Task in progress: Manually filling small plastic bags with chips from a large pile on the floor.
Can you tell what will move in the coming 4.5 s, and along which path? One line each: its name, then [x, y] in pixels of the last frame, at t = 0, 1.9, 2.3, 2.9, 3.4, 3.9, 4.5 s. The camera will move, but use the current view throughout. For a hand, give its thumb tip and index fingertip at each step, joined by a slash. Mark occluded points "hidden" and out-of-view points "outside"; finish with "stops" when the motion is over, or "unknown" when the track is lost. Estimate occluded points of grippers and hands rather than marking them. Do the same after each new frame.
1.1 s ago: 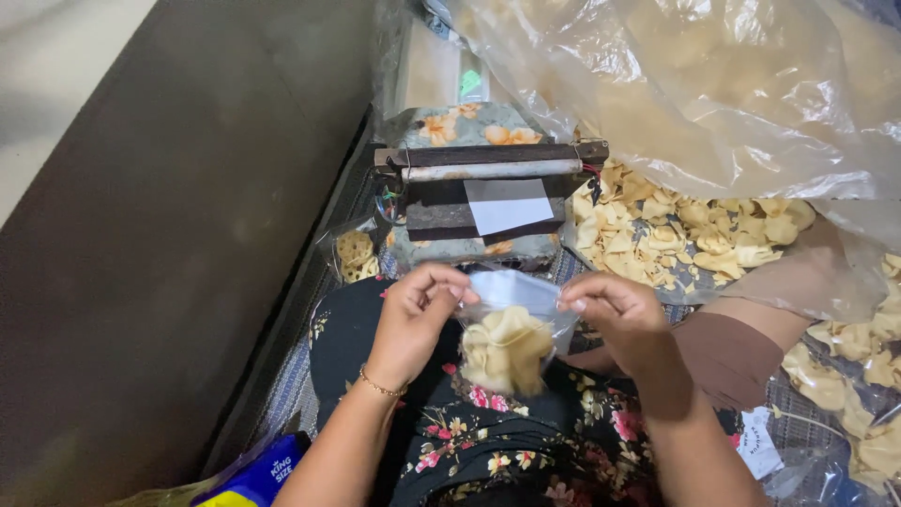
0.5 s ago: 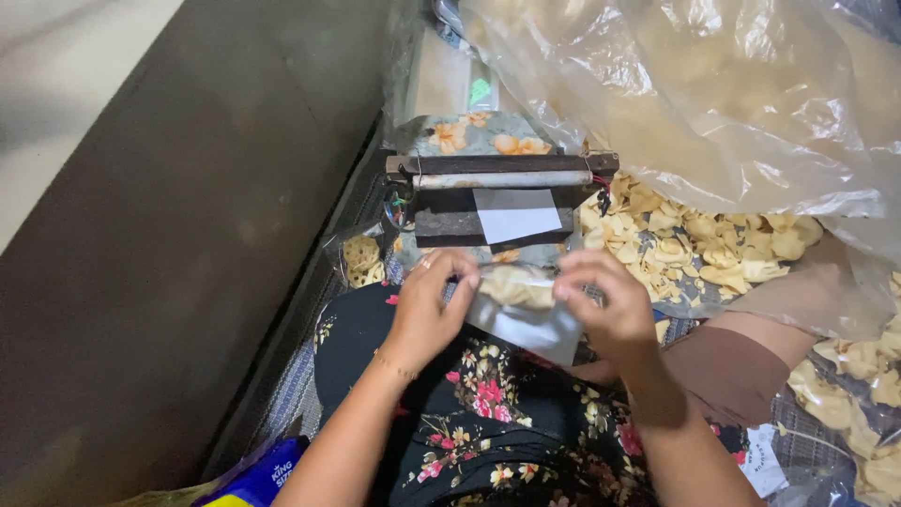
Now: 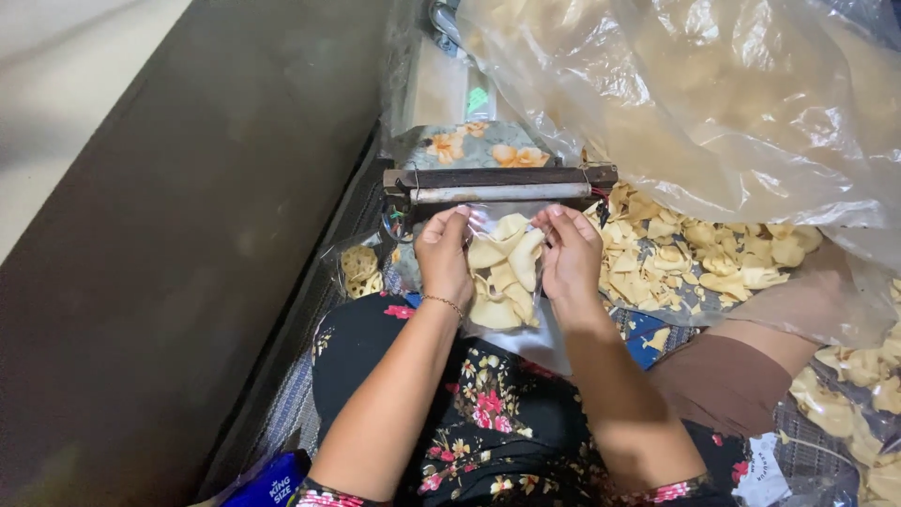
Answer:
small clear bag filled with chips: [504, 270] [655, 483] hidden hidden hidden hidden hidden
left hand: [462, 211]/[463, 211] [602, 482]/[601, 477] [581, 346]/[588, 323] [490, 321]/[481, 293] [493, 326]/[481, 292] [468, 313]/[465, 291] [528, 336]/[532, 302]
right hand: [557, 208]/[555, 209] [669, 480]/[667, 442] outside [691, 253]/[700, 271] [680, 280]/[680, 250] [694, 311]/[686, 266] [676, 292]/[688, 265]

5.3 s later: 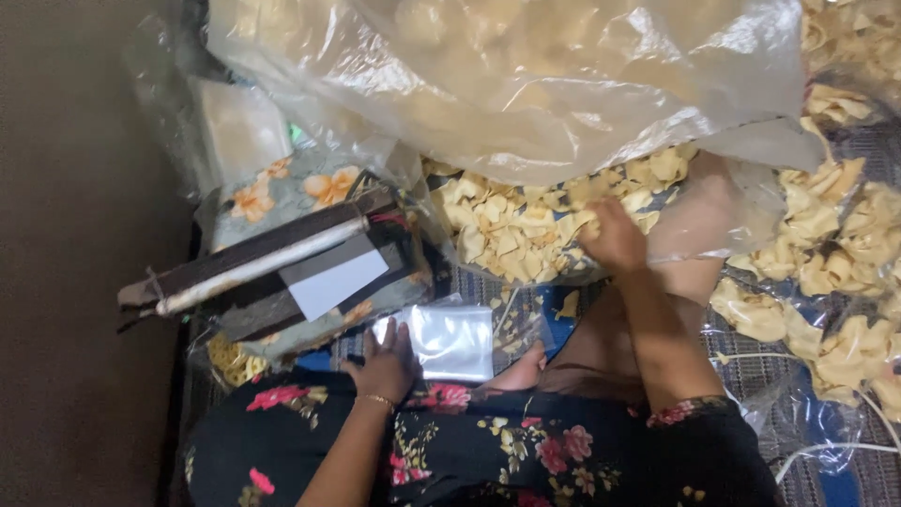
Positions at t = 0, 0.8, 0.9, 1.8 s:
empty small clear plastic bag: [441, 342] [439, 359] [436, 367] [513, 411]
handful of chips: [588, 225] [618, 201] [622, 228] [605, 241]
left hand: [416, 359]/[406, 328] [425, 363]/[429, 340] [400, 360]/[412, 335] [466, 434]/[450, 374]
right hand: [583, 230]/[587, 205] [605, 217]/[616, 202] [607, 207]/[625, 192] [602, 221]/[599, 210]

